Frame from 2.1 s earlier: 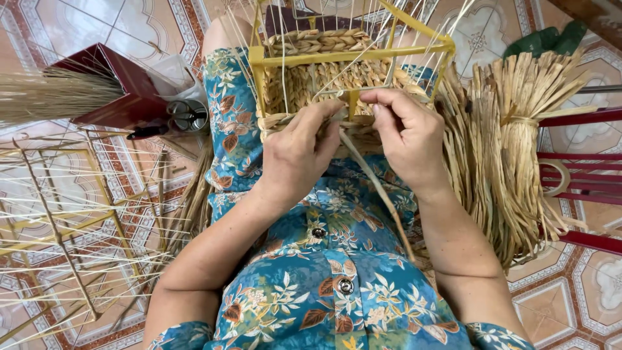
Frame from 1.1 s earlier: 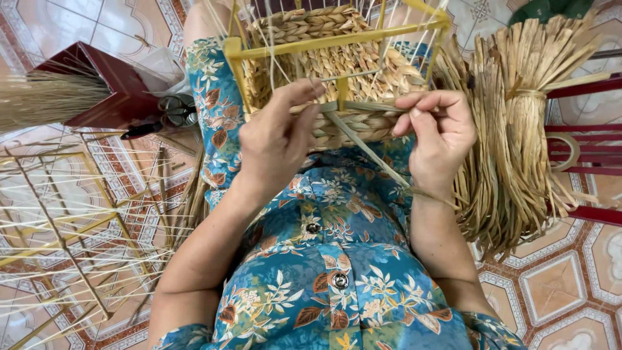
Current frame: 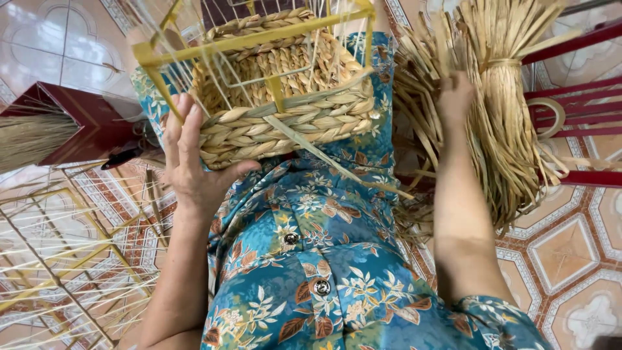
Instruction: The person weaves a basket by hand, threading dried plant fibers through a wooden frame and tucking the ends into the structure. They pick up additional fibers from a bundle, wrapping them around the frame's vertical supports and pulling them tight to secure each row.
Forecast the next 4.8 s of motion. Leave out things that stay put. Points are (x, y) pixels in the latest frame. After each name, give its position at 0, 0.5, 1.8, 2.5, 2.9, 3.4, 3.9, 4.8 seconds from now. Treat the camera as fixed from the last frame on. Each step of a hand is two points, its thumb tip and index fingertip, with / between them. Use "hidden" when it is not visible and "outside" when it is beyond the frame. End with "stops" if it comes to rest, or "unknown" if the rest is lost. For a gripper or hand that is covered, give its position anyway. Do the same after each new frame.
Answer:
woven basket with yellow frame: (277, 83) (242, 86) (248, 71) (239, 72) (242, 73) (244, 77) (249, 77) (267, 78)
short greenish fiber strand: (326, 157) (326, 157) (326, 157) (326, 157) (338, 117) (360, 71) (355, 85) (347, 112)
tan dried fiber strand: (445, 58) (403, 161) (389, 122) (399, 123) (342, 98) (414, 141) (421, 150) (362, 166)
left hand: (261, 160)/(193, 107) (285, 227)/(261, 157) (260, 98)/(260, 102) (260, 109)/(259, 99) (281, 134)/(291, 99) (278, 119)/(280, 100) (303, 109)/(294, 95) (292, 105)/(298, 98)
right hand: (447, 75)/(445, 72) (449, 168)/(432, 140) (286, 87)/(291, 82) (300, 109)/(307, 92) (332, 153)/(322, 143) (300, 96)/(308, 91) (311, 124)/(313, 115) (438, 91)/(433, 85)

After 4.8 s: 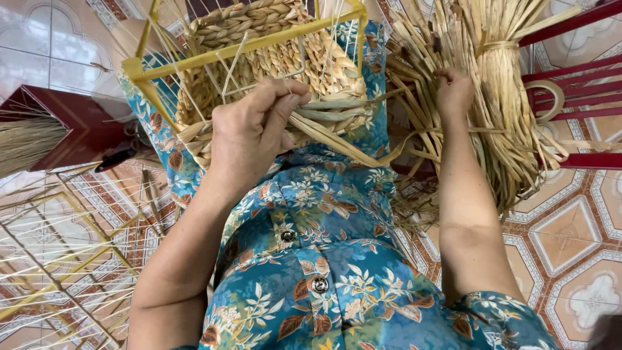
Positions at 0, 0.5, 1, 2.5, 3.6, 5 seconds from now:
woven basket with yellow frame: (267, 70) (258, 68) (249, 77) (255, 71) (249, 69) (250, 76)
short greenish fiber strand: (350, 103) (334, 104) (319, 101) (317, 115) (332, 93) hidden
tan dried fiber strand: (367, 157) (359, 157) (348, 155) hidden (346, 140) (363, 150)
long wide pale fiber strand: hidden (481, 62) hidden (393, 29) (346, 76) (460, 30)
left hand: (294, 98)/(299, 91) (289, 104)/(287, 84) (292, 107)/(287, 99) (310, 90)/(302, 86) (314, 85)/(312, 82) (319, 88)/(318, 75)
right hand: (442, 77)/(437, 71) (507, 18)/(506, 16) (537, 103)/(541, 99) (347, 102)/(355, 93) (351, 92)/(350, 85) (366, 103)/(361, 101)

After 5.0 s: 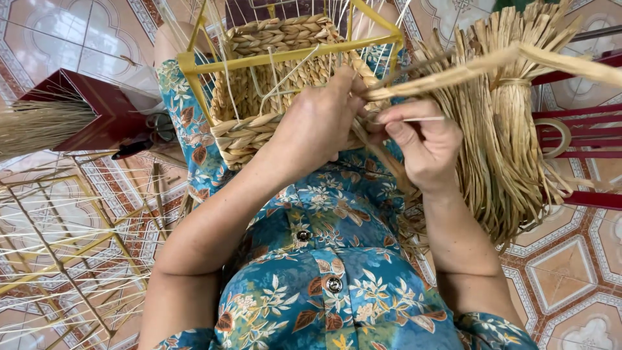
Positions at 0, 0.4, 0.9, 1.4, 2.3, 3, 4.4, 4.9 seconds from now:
woven basket with yellow frame: (290, 83) (295, 78) (293, 77) (291, 85) (301, 80) (300, 76) (302, 78) (296, 80)
short greenish fiber strand: hidden (407, 102) (434, 105) (424, 123) hidden hidden hidden hidden
tan dried fiber strand: (389, 163) (395, 150) (385, 136) (430, 74) (404, 118) (407, 120) hidden hidden
long wide pale fiber strand: (496, 60) hidden hidden hidden (499, 2) (385, 173) (395, 108) (500, 166)
left hand: (353, 100)/(353, 88) (381, 113)/(386, 95) (347, 104)/(345, 90) (377, 104)/(364, 99) (373, 90)/(370, 93) (371, 95)/(384, 70) (376, 117)/(390, 95) (409, 118)/(414, 74)
right hand: (398, 119)/(393, 117) (401, 112)/(412, 89) (378, 147)/(395, 118) (460, 100)/(468, 105) (415, 68)/(418, 44) (419, 75)/(398, 62) (411, 84)/(402, 86) outside

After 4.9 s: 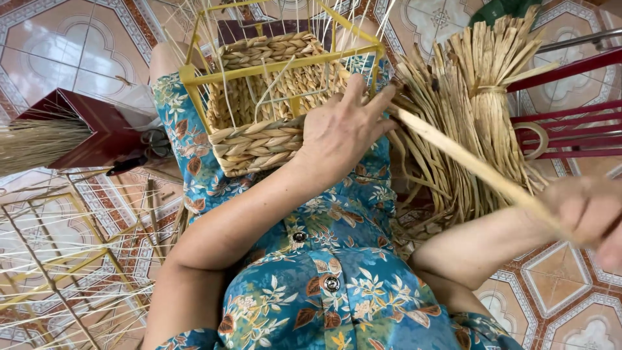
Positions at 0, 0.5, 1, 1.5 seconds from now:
long wide pale fiber strand: (476, 165) (379, 230) (371, 230) (360, 229)
left hand: (389, 125)/(391, 85) (371, 117)/(373, 105) (365, 115)/(370, 104) (346, 101)/(354, 82)
right hand: outside/(612, 264) (375, 125)/(379, 118) (377, 99)/(376, 94) (366, 93)/(370, 86)

